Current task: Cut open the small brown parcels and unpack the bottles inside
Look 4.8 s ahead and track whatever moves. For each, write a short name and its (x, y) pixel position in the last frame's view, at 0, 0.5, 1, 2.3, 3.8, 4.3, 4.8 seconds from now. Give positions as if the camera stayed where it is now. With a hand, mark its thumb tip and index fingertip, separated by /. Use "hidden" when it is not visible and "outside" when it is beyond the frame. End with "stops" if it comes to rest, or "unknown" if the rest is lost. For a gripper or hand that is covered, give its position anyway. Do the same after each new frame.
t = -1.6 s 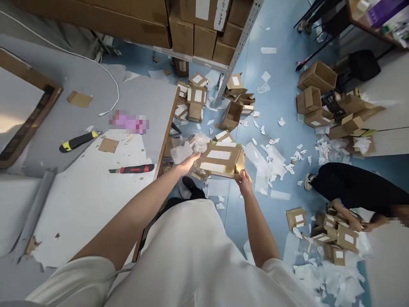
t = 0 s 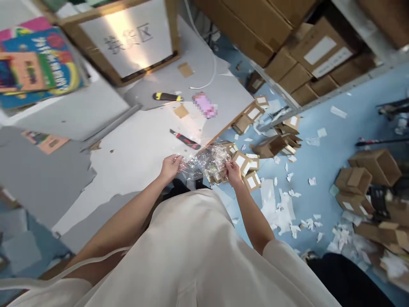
clear plastic bubble wrap: (206, 162) (241, 159) hidden hidden hidden hidden hidden
large open cardboard box: (61, 300) (61, 300) (61, 300) outside (137, 293) stops
taped brown parcel with white labels: hidden hidden hidden hidden (134, 294) (138, 288) (148, 274)
left hand: (185, 157)/(183, 157) (200, 148)/(196, 148) (162, 163)/(158, 166) outside (145, 278)/(149, 283) (151, 276)/(155, 278) (157, 274)/(159, 277)
right hand: (225, 161)/(224, 163) (240, 165)/(249, 161) (204, 117)/(205, 110) outside (132, 272)/(133, 267) (134, 282)/(121, 287) unknown

